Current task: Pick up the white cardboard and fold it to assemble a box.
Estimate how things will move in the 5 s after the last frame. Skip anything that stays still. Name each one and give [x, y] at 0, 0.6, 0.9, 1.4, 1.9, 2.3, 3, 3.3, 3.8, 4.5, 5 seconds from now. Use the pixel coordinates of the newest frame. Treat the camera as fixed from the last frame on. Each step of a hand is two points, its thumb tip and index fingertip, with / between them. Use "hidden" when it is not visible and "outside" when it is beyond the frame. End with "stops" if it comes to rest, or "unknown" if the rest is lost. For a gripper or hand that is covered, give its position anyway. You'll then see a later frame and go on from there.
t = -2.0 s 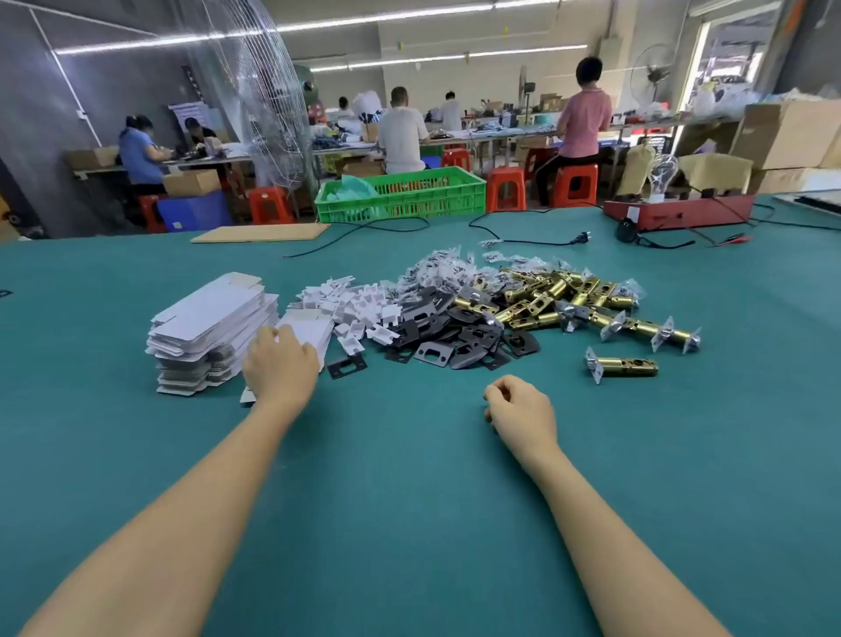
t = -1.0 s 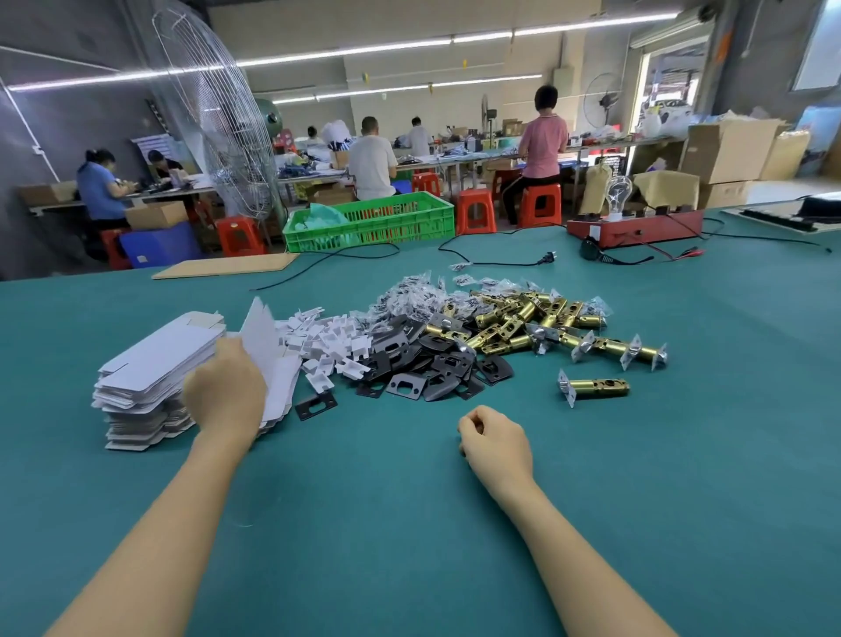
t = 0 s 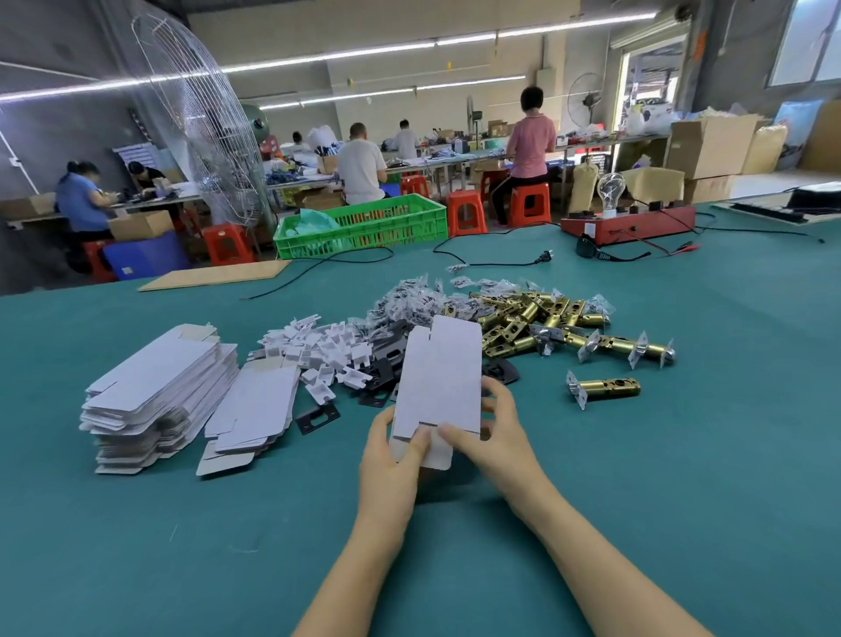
white cardboard box: [439, 384] [448, 363] [513, 378] [481, 392] [463, 389] [452, 387] [465, 411] [466, 408] [478, 414] [461, 417] [459, 423]
left hand: [424, 427]/[412, 403] [429, 433]/[402, 380] [434, 459]/[468, 410] [496, 452]/[455, 392] [478, 452]/[431, 408] [478, 443]/[412, 399] [440, 416]/[433, 397] [446, 419]/[445, 399] [460, 426]/[457, 390] [452, 421]/[426, 364] [443, 408]/[439, 379]
right hand: [435, 428]/[472, 377] [431, 426]/[465, 370] [472, 405]/[456, 387] [457, 423]/[446, 393] [462, 413]/[451, 382] [453, 396]/[454, 377] [466, 390]/[464, 371] [470, 391]/[473, 377] [508, 384]/[494, 391] [496, 384]/[478, 391] [490, 381]/[471, 374]

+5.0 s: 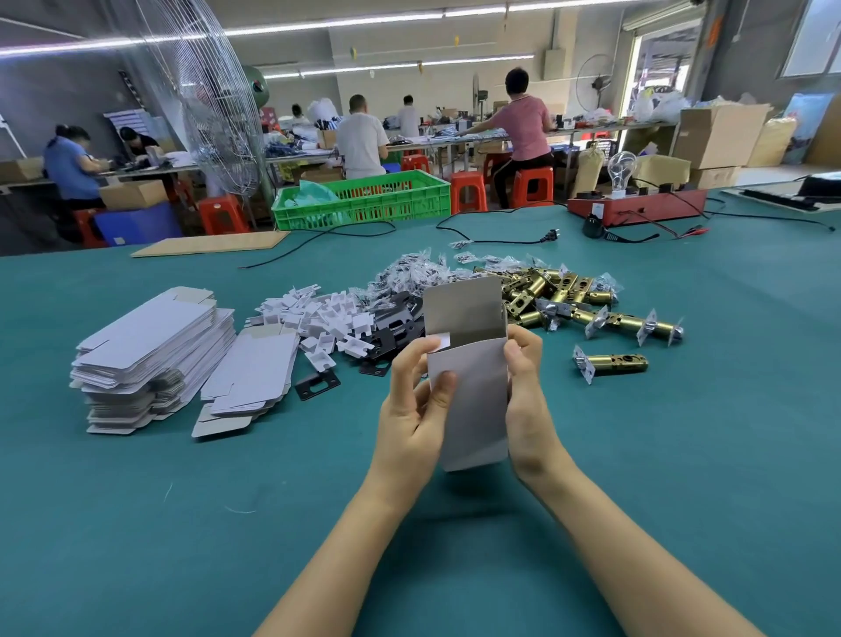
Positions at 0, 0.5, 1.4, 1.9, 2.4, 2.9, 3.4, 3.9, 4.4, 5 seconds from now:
white cardboard box: [469, 386] [476, 391] [466, 389] [467, 350] [458, 342] [453, 331] [454, 332] [461, 329] [455, 334] [460, 336]
left hand: [452, 371]/[451, 338] [461, 374]/[459, 342] [429, 326]/[430, 324] [421, 286]/[451, 278] [430, 253]/[444, 252] [419, 233]/[434, 236] [424, 240]/[440, 241] [427, 231]/[450, 235] [418, 257]/[438, 254] [418, 282]/[440, 276]
right hand: [502, 345]/[483, 337] [508, 326]/[488, 343] [497, 313]/[481, 302] [489, 274]/[471, 272] [463, 253]/[457, 261] [458, 242]/[448, 234] [468, 237]/[449, 239] [485, 221]/[455, 241] [474, 242]/[449, 241] [480, 266]/[455, 256]

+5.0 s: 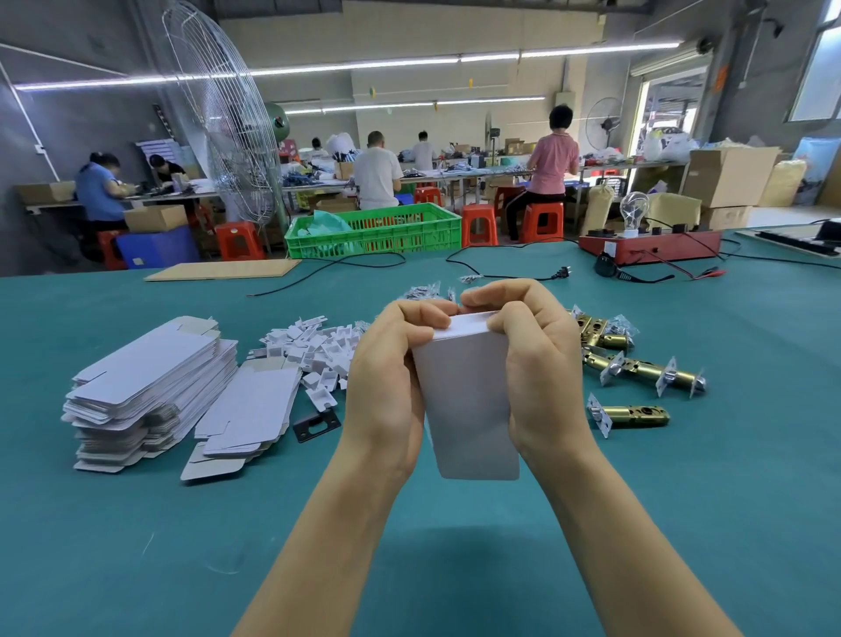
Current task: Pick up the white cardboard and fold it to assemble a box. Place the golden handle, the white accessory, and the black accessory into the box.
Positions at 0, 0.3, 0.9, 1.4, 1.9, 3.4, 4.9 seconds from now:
white cardboard box: [468, 394] [474, 390] [489, 335] [444, 338] [425, 417] [426, 418] [419, 407]
black strike plate: hidden hidden hidden hidden hidden [478, 398] [521, 397]
left hand: [425, 333]/[448, 331] [428, 335]/[450, 323] [519, 355]/[507, 314] [452, 367]/[431, 325] [448, 450]/[434, 410] [445, 451]/[438, 416] [437, 427]/[423, 398]
right hand: [491, 318]/[465, 307] [497, 317]/[466, 305] [522, 269]/[511, 300] [472, 362]/[460, 337] [441, 437]/[441, 420] [457, 429]/[445, 399] [540, 377]/[528, 392]

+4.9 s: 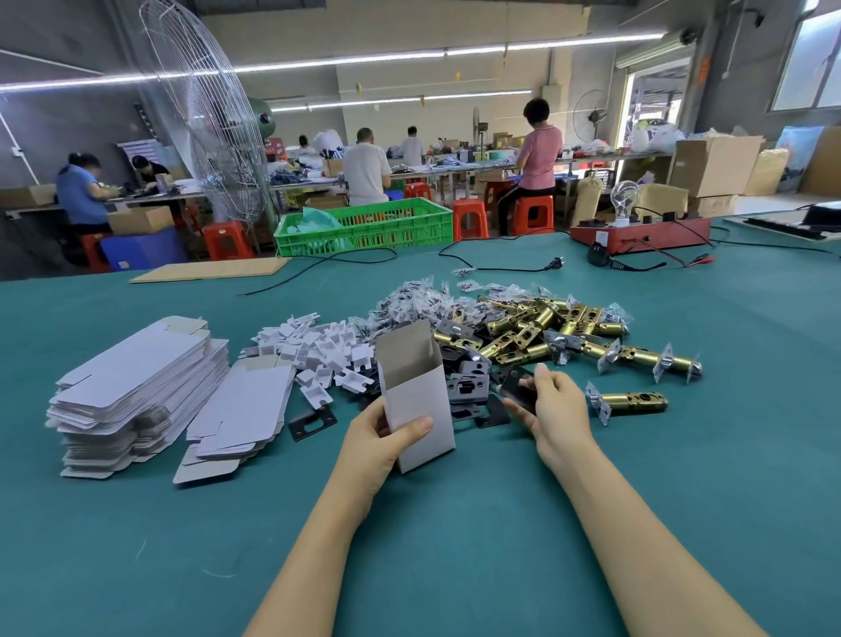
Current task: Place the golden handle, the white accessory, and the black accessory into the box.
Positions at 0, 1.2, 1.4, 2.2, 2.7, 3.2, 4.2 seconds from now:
white cardboard box: [417, 401] [433, 402] [426, 400] [430, 399] [435, 399] [457, 415] [456, 412]
golden latch handle: [629, 403] [629, 403] [629, 403] [626, 414] [565, 344] [476, 329] [455, 390]
black strike plate: [520, 387] [535, 351] [510, 379] [503, 413] stops
left hand: [436, 420]/[420, 392] [447, 423]/[437, 397] [439, 418]/[428, 393] [449, 419]/[431, 390] [449, 424]/[439, 392] [470, 448]/[460, 420] [469, 444]/[461, 420]
right hand: [538, 367]/[526, 382] [529, 334]/[532, 341] [518, 378]/[515, 384] [628, 380]/[633, 398] [571, 323]/[581, 312] [480, 296]/[489, 284] [475, 343]/[481, 317]

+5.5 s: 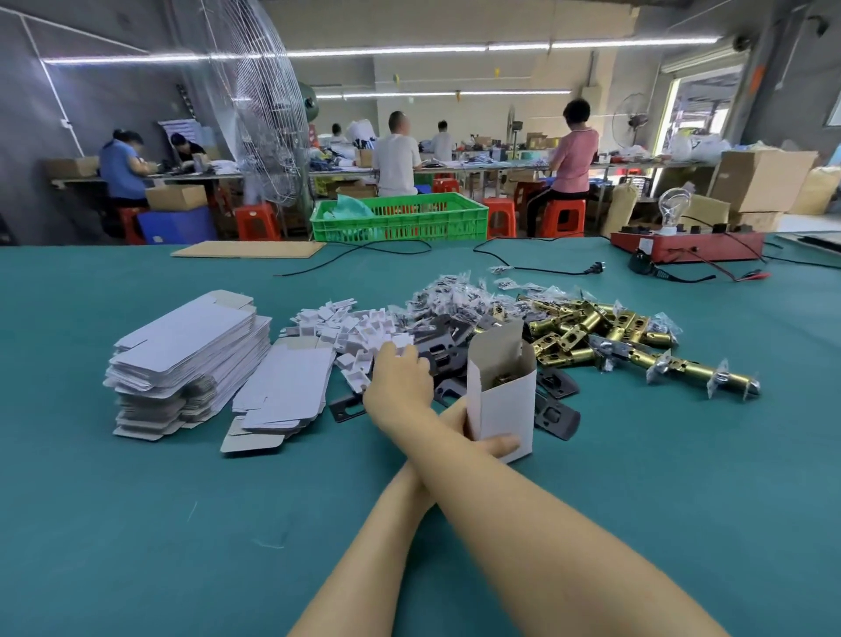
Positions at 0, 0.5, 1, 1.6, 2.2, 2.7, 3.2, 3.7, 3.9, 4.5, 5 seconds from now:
white cardboard box: hidden hidden [501, 460] [506, 408] [502, 420] [502, 409] [475, 394] [492, 400] [509, 402] [509, 407] [499, 401]
golden latch handle: hidden hidden hidden [509, 382] [507, 382] [505, 382] [507, 387] [508, 391] [509, 393] [509, 411] hidden
white plastic accessory: hidden hidden [395, 320] [535, 338] [493, 364] hidden hidden hidden hidden hidden hidden
black strike plate: [555, 416] [555, 416] [555, 416] [555, 416] [555, 416] [555, 416] [555, 416] [554, 411] [557, 413] [571, 404] [584, 382]

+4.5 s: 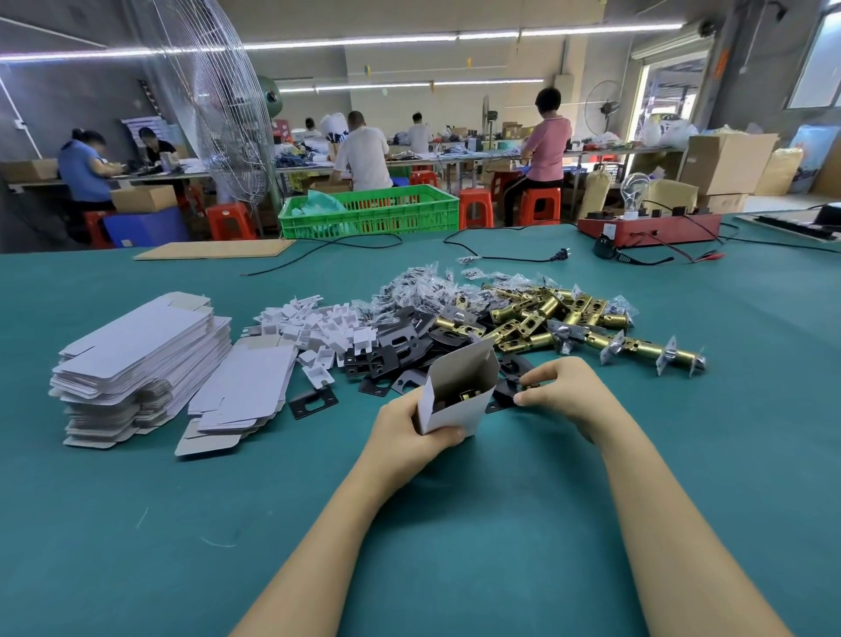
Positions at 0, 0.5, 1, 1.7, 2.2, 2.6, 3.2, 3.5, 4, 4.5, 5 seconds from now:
white cardboard box: [460, 393] [451, 388] [446, 387] [451, 394] [458, 402] [455, 402] [458, 401] [461, 399] [459, 404] [459, 405] [440, 379]
black strike plate: [518, 386] [529, 364] [552, 319] [499, 297] [464, 333] [451, 343] [457, 337] [473, 345] [453, 355] [450, 368] hidden
left hand: [460, 432]/[460, 410] [458, 426]/[455, 397] [456, 424]/[455, 394] [459, 427]/[460, 394] [462, 431]/[465, 396] [461, 429]/[465, 392] [462, 427]/[469, 392] [467, 430]/[470, 393] [465, 427]/[467, 392] [465, 428]/[466, 394] [456, 406]/[449, 380]
right hand: [513, 402]/[517, 386] [551, 353]/[548, 359] [567, 310]/[560, 314] [504, 279]/[499, 284] [476, 319]/[465, 316] [461, 331]/[472, 331] [474, 325]/[466, 322] [492, 336]/[486, 332] [465, 339]/[463, 337] [463, 353]/[454, 354] [538, 292]/[534, 301]

